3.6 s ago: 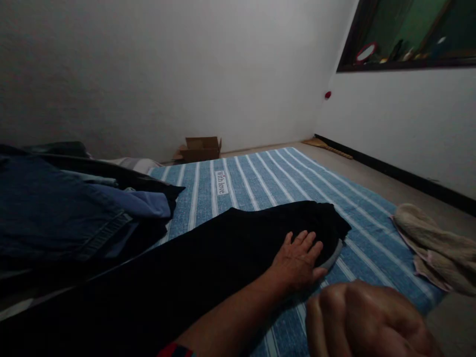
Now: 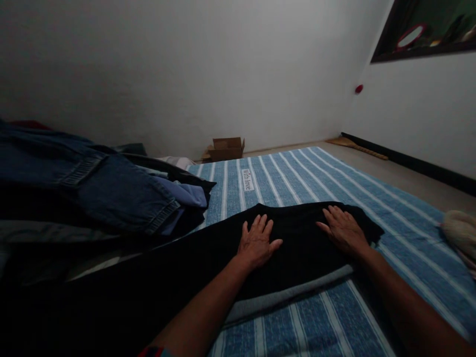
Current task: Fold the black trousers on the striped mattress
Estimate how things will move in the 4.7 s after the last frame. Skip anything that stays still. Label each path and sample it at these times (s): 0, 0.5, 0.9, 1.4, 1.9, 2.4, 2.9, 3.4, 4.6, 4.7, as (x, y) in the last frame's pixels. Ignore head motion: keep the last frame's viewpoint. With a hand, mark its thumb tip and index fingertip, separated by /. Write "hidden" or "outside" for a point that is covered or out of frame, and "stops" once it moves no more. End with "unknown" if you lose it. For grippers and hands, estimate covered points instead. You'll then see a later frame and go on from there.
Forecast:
black trousers with grey stripe: (227, 253) (227, 253) (227, 253) (236, 268) (237, 269) (237, 267) (238, 259) (236, 262) (233, 265) (233, 265)
left hand: (281, 241)/(272, 223) (279, 257)/(270, 235) (231, 288)/(237, 274) (212, 343)/(219, 323) (197, 341)/(215, 323) (208, 321)/(217, 313) (210, 302)/(216, 297) (209, 301)/(216, 294) (223, 315)/(229, 308) (224, 316)/(229, 312)
right hand: (318, 223)/(323, 212) (324, 223)/(323, 219) (311, 253)/(314, 259) (258, 323)/(253, 325) (258, 318)/(252, 321) (255, 302)/(252, 308) (254, 278)/(249, 279) (238, 306)/(237, 297) (233, 308)/(233, 315) (235, 309)/(235, 317)

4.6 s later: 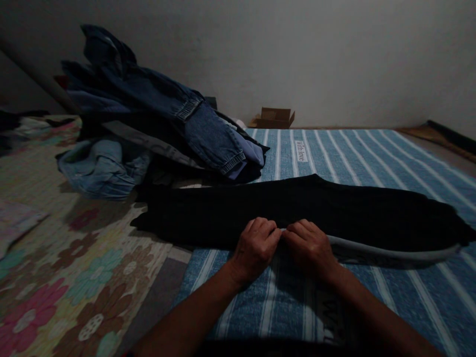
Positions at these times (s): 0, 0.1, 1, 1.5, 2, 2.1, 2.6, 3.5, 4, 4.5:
left hand: (280, 238)/(282, 236) (280, 238)/(281, 238) (275, 243)/(277, 247) (275, 242)/(277, 248) (275, 243)/(277, 248) (275, 244)/(277, 249) (275, 245)/(276, 250) (272, 247)/(274, 244) (264, 243)/(268, 243) (264, 244)/(268, 243)
right hand: (288, 236)/(284, 242) (288, 237)/(285, 243) (301, 199)/(299, 198) (293, 188)/(291, 188) (290, 181)/(289, 183) (291, 177)/(289, 178) (290, 179)/(289, 181) (289, 247)/(284, 252) stops

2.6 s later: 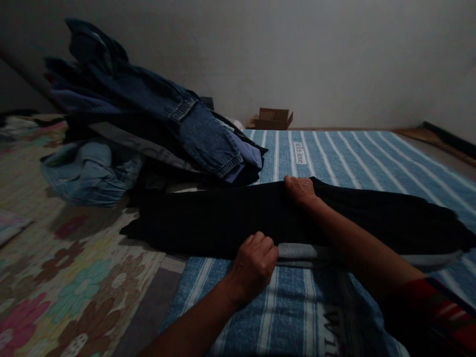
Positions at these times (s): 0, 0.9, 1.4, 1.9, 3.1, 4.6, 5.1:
left hand: (274, 253)/(276, 259) (272, 255)/(274, 252) (263, 251)/(267, 252) (263, 252)/(268, 251) (262, 239)/(268, 237) (144, 246)/(124, 226) (136, 240)/(123, 223)
right hand: (290, 183)/(289, 185) (289, 256)/(284, 260) (291, 256)/(285, 260) (290, 256)/(285, 262) (288, 238)/(285, 243) (281, 249)/(279, 249) (283, 251)/(280, 254)

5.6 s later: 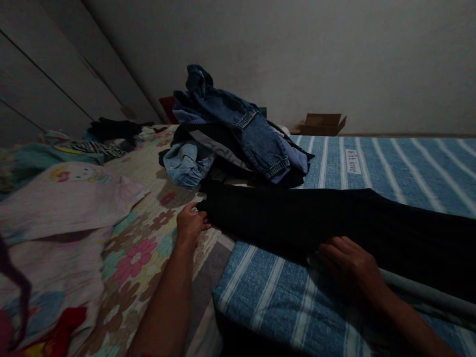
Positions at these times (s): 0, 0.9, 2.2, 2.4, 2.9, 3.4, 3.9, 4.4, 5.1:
black trousers with grey stripe: (336, 222) (334, 219) (335, 208) (337, 208) (335, 209) (335, 208) (332, 209) (325, 216) (330, 221)
left hand: (206, 215)/(199, 201) (286, 246)/(295, 239) (311, 247)/(315, 239) (315, 245)/(318, 241) (317, 246)/(318, 238) (316, 246)/(319, 239) (312, 250)/(318, 246) (308, 251)/(314, 253) (305, 259)/(315, 262)
right hand: (324, 253)/(321, 258) (322, 251)/(321, 259) (309, 244)/(312, 243) (316, 244)/(317, 246) (436, 275)/(416, 257) outside/(459, 263) outside/(460, 276) outside/(461, 288) (342, 266)/(330, 252)

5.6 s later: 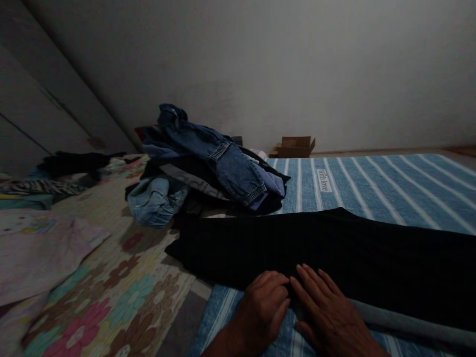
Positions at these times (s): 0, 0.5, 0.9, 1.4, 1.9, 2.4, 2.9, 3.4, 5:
left hand: (286, 301)/(293, 303) (252, 277)/(258, 279) (239, 268)/(244, 270) (249, 254)/(250, 254) (276, 248)/(265, 229) (271, 243)/(264, 227) (298, 251)/(296, 234) (294, 248)/(294, 232) (329, 230)/(335, 233)
right hand: (301, 313)/(291, 282) (301, 313)/(289, 286) (300, 315)/(290, 287) (302, 318)/(291, 289) (301, 314)/(289, 288) (294, 296)/(285, 277) (290, 284)/(283, 271) (308, 278)/(304, 270) unknown

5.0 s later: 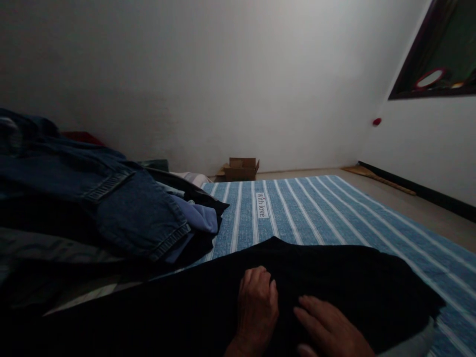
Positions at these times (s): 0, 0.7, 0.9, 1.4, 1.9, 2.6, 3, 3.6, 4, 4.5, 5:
black trousers with grey stripe: (239, 297) (241, 306) (241, 306) (240, 307) (241, 306) (243, 309) (237, 297) (236, 299) (241, 297) (239, 295) (242, 294)
left hand: (267, 281)/(273, 282) (267, 283)/(273, 277) (267, 284)/(273, 277) (267, 285)/(273, 280) (282, 292)/(276, 267) (294, 294)/(278, 266) (287, 288)/(275, 262) (295, 277)/(284, 253) (300, 280)/(286, 253) (310, 297)/(309, 271) (335, 302)/(331, 276)

